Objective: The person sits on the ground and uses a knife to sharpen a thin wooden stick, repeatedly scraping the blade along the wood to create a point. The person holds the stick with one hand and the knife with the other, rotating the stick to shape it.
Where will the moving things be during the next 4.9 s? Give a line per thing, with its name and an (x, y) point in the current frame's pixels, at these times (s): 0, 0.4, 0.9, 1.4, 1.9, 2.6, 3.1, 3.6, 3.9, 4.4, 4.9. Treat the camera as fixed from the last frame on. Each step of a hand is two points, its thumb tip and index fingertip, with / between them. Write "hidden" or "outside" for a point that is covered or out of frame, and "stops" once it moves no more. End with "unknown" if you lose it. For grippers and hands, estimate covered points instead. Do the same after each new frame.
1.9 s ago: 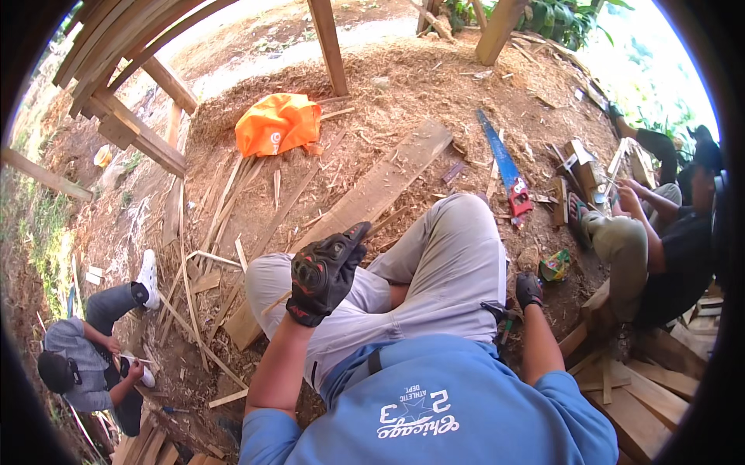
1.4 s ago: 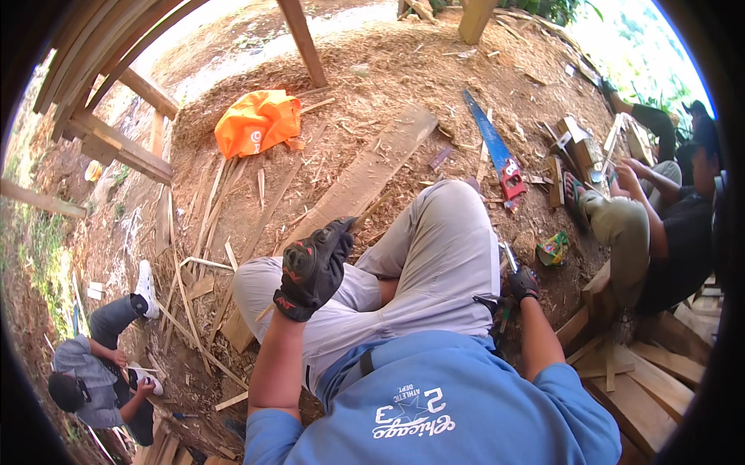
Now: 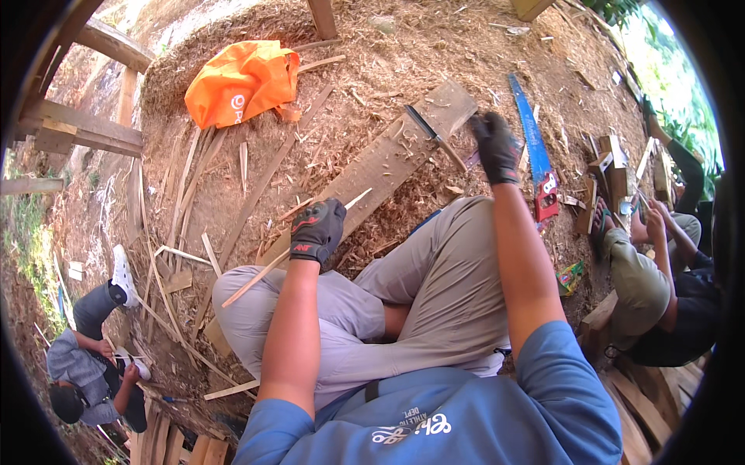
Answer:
thin wooden stick: (297, 248) (294, 242) (294, 243) (293, 242) (286, 243) (278, 246) (275, 247) (273, 249) (274, 248) (268, 240) (266, 244)
hand saw with red handle: (536, 148) (536, 148) (533, 150) (550, 142) (536, 186) (409, 209) (372, 217) (373, 222) (379, 227) (372, 211) (364, 205)
left hand: (340, 207)/(335, 212) (337, 208)/(336, 206) (339, 210)/(342, 203) (341, 208)/(342, 203) (337, 208)/(334, 207) (331, 206)/(329, 203) (336, 203)/(336, 204) (334, 205)/(333, 207) (333, 204)/(333, 208) (322, 191)/(319, 194) (321, 191)/(319, 196)
right hand: (476, 120)/(485, 118) (541, 210)/(552, 215) (545, 201)/(556, 222) (573, 169)/(567, 167) (531, 210)/(540, 208) (435, 267)/(441, 223) (415, 260)/(415, 233) (416, 258)/(415, 235) (430, 267)/(429, 240) (419, 250)/(418, 226) (404, 235)/(403, 213)

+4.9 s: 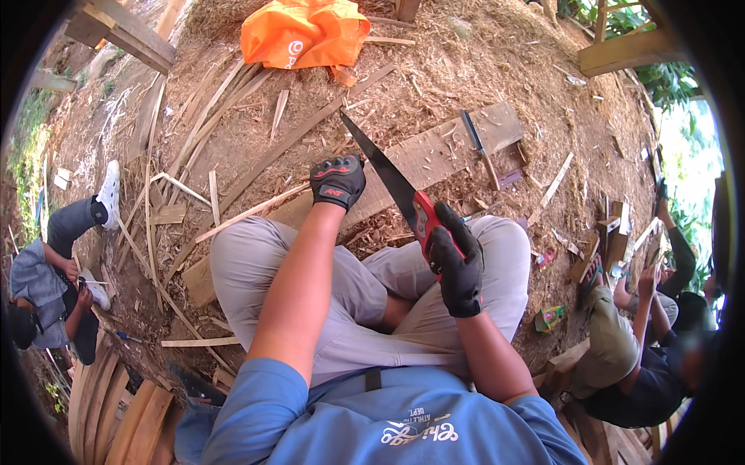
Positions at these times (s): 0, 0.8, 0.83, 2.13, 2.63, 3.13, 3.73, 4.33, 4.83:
thin wooden stick: (281, 199) (287, 218) (287, 218) (284, 209) (288, 205) (282, 212) (286, 204) (276, 202) (270, 207)
hand saw with red handle: (400, 189) (417, 192) (420, 193) (460, 208) (420, 172) (401, 179) (453, 226) (444, 208) (476, 194)
right hand: (441, 231)/(440, 210) (465, 226)/(459, 208) (468, 227)/(461, 209) (511, 239)/(500, 224) (458, 201)/(451, 185) (444, 208)/(437, 195) (503, 265)/(495, 246) (504, 250)/(492, 233) (545, 287)/(542, 254)

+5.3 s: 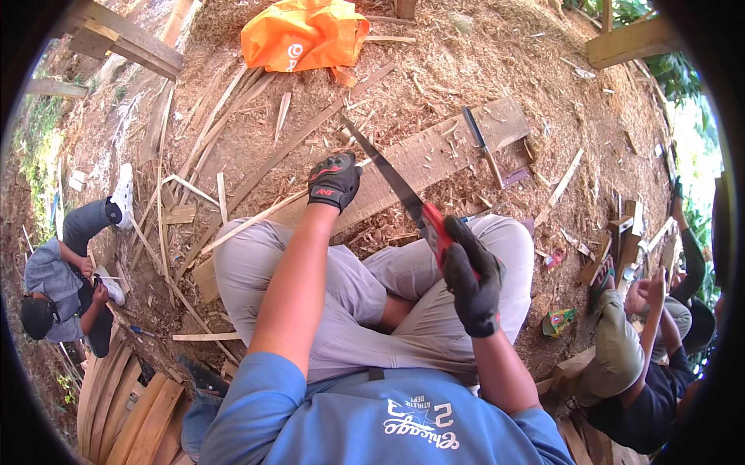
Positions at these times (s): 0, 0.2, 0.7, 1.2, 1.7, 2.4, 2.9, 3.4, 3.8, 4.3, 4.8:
thin wooden stick: (284, 203) (284, 203) (282, 201) (278, 203) (367, 142) (364, 262) (367, 244) (365, 231) (360, 232) (373, 234) (342, 198)
hand saw with red handle: (410, 201) (392, 180) (394, 184) (448, 216) (587, 279) (558, 275) stops
left hand: (360, 168)/(349, 166) (357, 168)/(349, 170) (354, 168)/(349, 171) (341, 143)/(332, 147) (356, 131)/(375, 140) (297, 150)/(328, 136) (294, 148)/(308, 140) (298, 145)/(309, 137) (339, 154)/(344, 139) (361, 159)/(363, 130) (302, 132)/(294, 113)
right hand: (459, 247)/(457, 221) (434, 217)/(432, 197) (440, 215)/(434, 202) (516, 274)/(510, 249) (567, 315)/(581, 299) outside/(459, 453) outside/(452, 460) (503, 397)/(504, 389) (509, 195)/(518, 186) (488, 175)/(509, 162) (487, 168)/(499, 158)

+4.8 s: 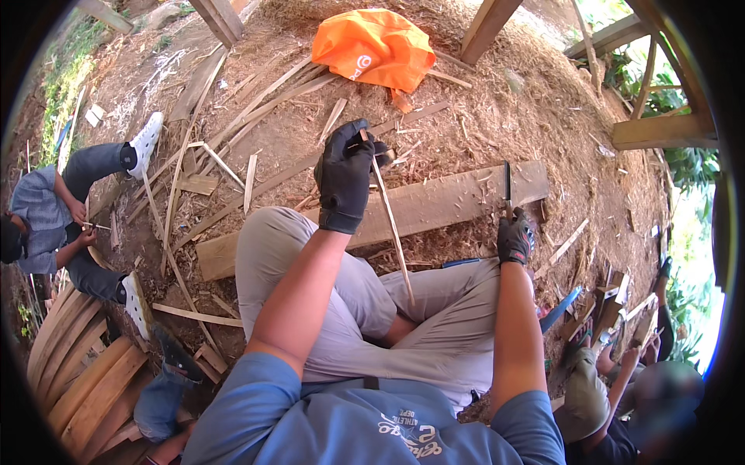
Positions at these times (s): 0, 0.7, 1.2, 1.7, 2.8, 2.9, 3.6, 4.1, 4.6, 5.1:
thin wooden stick: (389, 216) (380, 202) (393, 199) (411, 224) (404, 266) (405, 266) (402, 264) (395, 276) (396, 283) (398, 288)
knife with wooden handle: (509, 202) (520, 202) (453, 229) (444, 271) (463, 307) (462, 306) (460, 302) (449, 266) (431, 234) (434, 233)
left hand: (369, 145)/(365, 124) (349, 149)/(351, 126) (321, 132)/(325, 120) (385, 165)/(401, 156) (414, 260)/(417, 262) (413, 258)/(416, 260) (411, 254)/(412, 258) (406, 260)/(413, 265) (408, 267)/(415, 274) (414, 266)/(415, 281)
right hand: (505, 219)/(517, 211) (516, 214)/(519, 213) (442, 248)/(445, 243) (430, 293)/(435, 292) (458, 319)/(454, 322) (457, 317)/(453, 321) (460, 319)/(453, 315) (445, 277)/(449, 276) (435, 239)/(444, 244) (442, 239)/(445, 244)

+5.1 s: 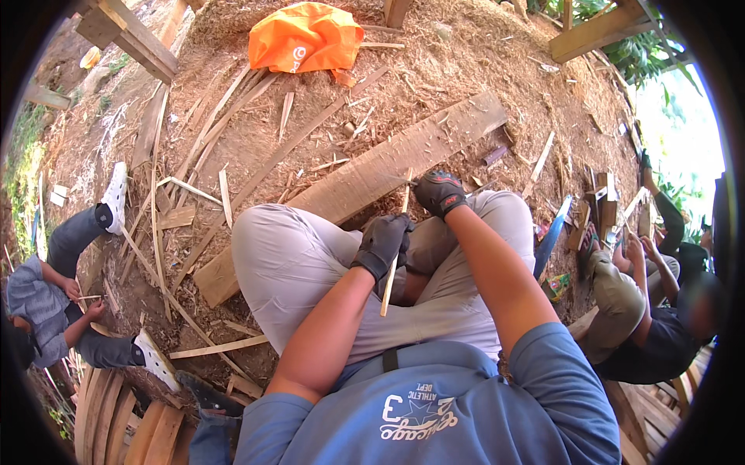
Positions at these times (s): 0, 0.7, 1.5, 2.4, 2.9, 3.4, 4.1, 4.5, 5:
knife with wooden handle: (413, 185) (420, 171) (419, 178) (420, 177) (424, 173) (432, 187) (419, 195) (437, 179) (445, 182)
left hand: (405, 216)/(412, 229) (405, 218)/(411, 231) (408, 215)/(412, 232) (403, 211)/(412, 227) (399, 212)/(412, 224) (396, 209)/(404, 220) (418, 249)/(415, 264) (403, 241)/(411, 252) (390, 237)/(401, 249)
right hand: (423, 188)/(427, 193) (430, 173)/(433, 175) (423, 185)/(427, 186) (419, 182)/(425, 182) (419, 178)/(422, 175) (414, 187)/(410, 199) (394, 195)/(407, 216) (431, 174)/(417, 187) (425, 179)/(421, 191)

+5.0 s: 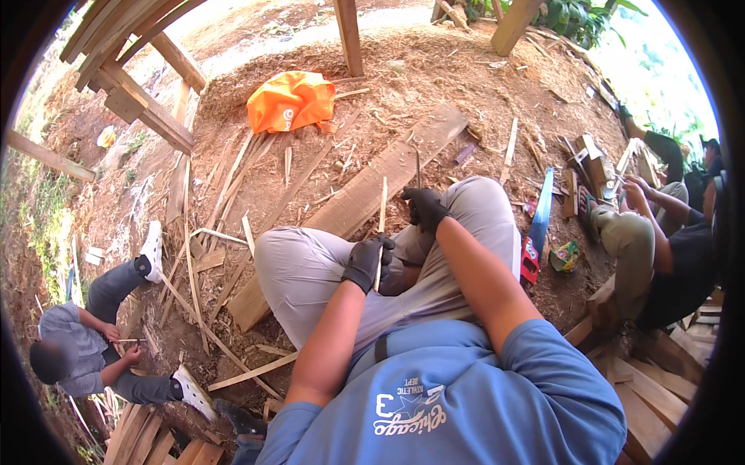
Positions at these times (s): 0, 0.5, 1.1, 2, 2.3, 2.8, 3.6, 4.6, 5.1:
thin wooden stick: (381, 235) (377, 234) (376, 236) (377, 230) (376, 228) (370, 241) (372, 241) (372, 240) (364, 241)
knife with wooden handle: (419, 186) (408, 187) (393, 190) (392, 193) (393, 192) (391, 203) (397, 198) (395, 195) (413, 164)
left hand: (379, 236)/(392, 245) (382, 237)/(390, 246) (377, 236)/(390, 241) (377, 219)/(388, 226) (375, 218)/(387, 224) (368, 227)/(380, 235) (370, 227)/(381, 235) (373, 224)/(383, 233) (367, 226)/(383, 231)
right hand: (403, 189)/(402, 199) (402, 184)/(397, 202) (392, 198)/(397, 196) (399, 194)/(406, 197) (399, 191)/(404, 192) (397, 204)/(404, 206) (402, 201)/(405, 202) (401, 204)/(407, 200) (404, 174)/(409, 182)

